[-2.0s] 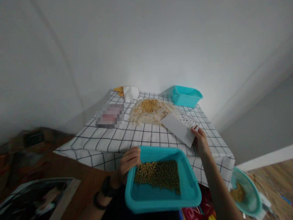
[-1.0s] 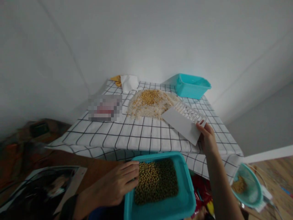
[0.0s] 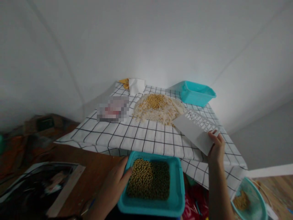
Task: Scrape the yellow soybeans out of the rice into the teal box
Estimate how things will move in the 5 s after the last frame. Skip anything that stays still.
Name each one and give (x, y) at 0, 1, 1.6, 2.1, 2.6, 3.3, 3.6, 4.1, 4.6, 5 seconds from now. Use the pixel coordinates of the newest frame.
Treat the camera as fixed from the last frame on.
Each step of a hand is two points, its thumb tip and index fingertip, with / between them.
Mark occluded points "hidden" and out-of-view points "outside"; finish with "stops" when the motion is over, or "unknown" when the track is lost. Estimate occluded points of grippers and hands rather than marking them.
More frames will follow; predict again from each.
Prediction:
teal box holding soybeans: (152, 184) (160, 183) stops
white slotted plastic scraper: (197, 131) (215, 154) (214, 158) (207, 161) (175, 131) (182, 137) (208, 138) (183, 146) (213, 143) (202, 155)
left hand: (129, 167)/(128, 158) (140, 163)/(145, 156) (139, 164)/(142, 158) (139, 164)/(142, 158) stops
right hand: (208, 133)/(210, 134) (229, 163)/(230, 166) (229, 165)/(230, 164) (226, 167)/(226, 164) (189, 136)/(188, 136) (198, 144)/(197, 145) (219, 149)/(219, 149) (202, 152)/(201, 155) (226, 154)/(225, 153) (220, 162)/(219, 162)

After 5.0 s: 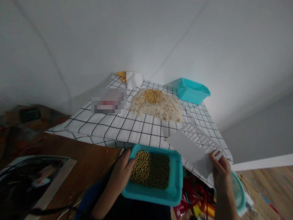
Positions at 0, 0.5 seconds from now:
white slotted plastic scraper: (195, 148) (180, 136)
right hand: (210, 154)/(209, 154) (194, 139)/(192, 138)

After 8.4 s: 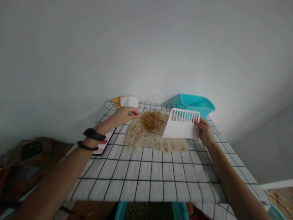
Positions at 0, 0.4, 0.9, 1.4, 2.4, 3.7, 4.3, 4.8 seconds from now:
white slotted plastic scraper: (182, 124) (183, 130) (184, 131) (185, 134) (152, 157) (181, 122) (178, 127) (173, 139)
left hand: (140, 115)/(140, 118) (141, 127)/(141, 129) (142, 128)/(141, 128) (142, 129)/(142, 128) (143, 127)/(141, 128) (136, 122)/(135, 123) (128, 123)/(126, 126) (128, 118)/(124, 123)
right hand: (193, 120)/(191, 117) (195, 123)/(193, 120) (195, 124)/(194, 123) (194, 125)/(193, 124) (168, 150)/(167, 145) (192, 122)/(194, 122) (190, 124)/(192, 123) (184, 129)/(184, 127)

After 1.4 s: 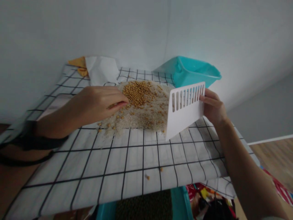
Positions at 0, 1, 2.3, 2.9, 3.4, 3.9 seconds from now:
white slotted plastic scraper: (185, 110) (142, 143) (180, 94) (177, 100) (170, 117) (162, 157)
left hand: (125, 105)/(126, 104) (125, 102)/(123, 104) (113, 94)/(114, 97) (101, 96)/(100, 101) (97, 87)/(93, 97) (80, 83)/(74, 100)
right hand: (199, 97)/(196, 96) (165, 132)/(163, 126) (196, 93)/(198, 94) (194, 95)/(195, 95) (186, 103)/(185, 99) (179, 137)/(173, 130)

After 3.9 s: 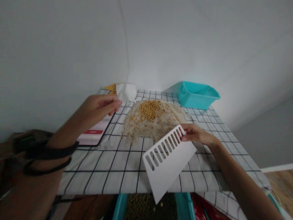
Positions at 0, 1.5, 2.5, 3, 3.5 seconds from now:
white slotted plastic scraper: (168, 161) (186, 110) (182, 128) (179, 150) (187, 112)
left hand: (119, 104)/(114, 114) (89, 99)/(87, 103) (97, 103)/(94, 104) (103, 98)/(102, 100) unknown
right hand: (182, 144)/(178, 139) (200, 110)/(197, 107) (194, 118)/(191, 116) (190, 138)/(187, 135) (200, 110)/(197, 109)

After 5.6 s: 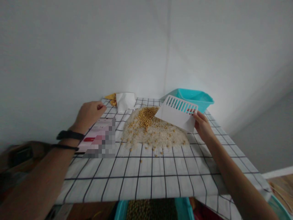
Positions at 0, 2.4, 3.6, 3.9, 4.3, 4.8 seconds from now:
white slotted plastic scraper: (178, 113) (172, 113) (167, 115) (165, 119) (173, 114) (199, 127)
left hand: (105, 107)/(103, 111) (104, 107)/(101, 111) (104, 107)/(102, 111) (105, 108)/(101, 111) (104, 105)/(103, 109) outside
right hand: (193, 113)/(189, 110) (188, 113)/(183, 110) (181, 116)/(176, 115) (181, 117)/(176, 116) (189, 114)/(185, 110) (219, 133)/(214, 128)

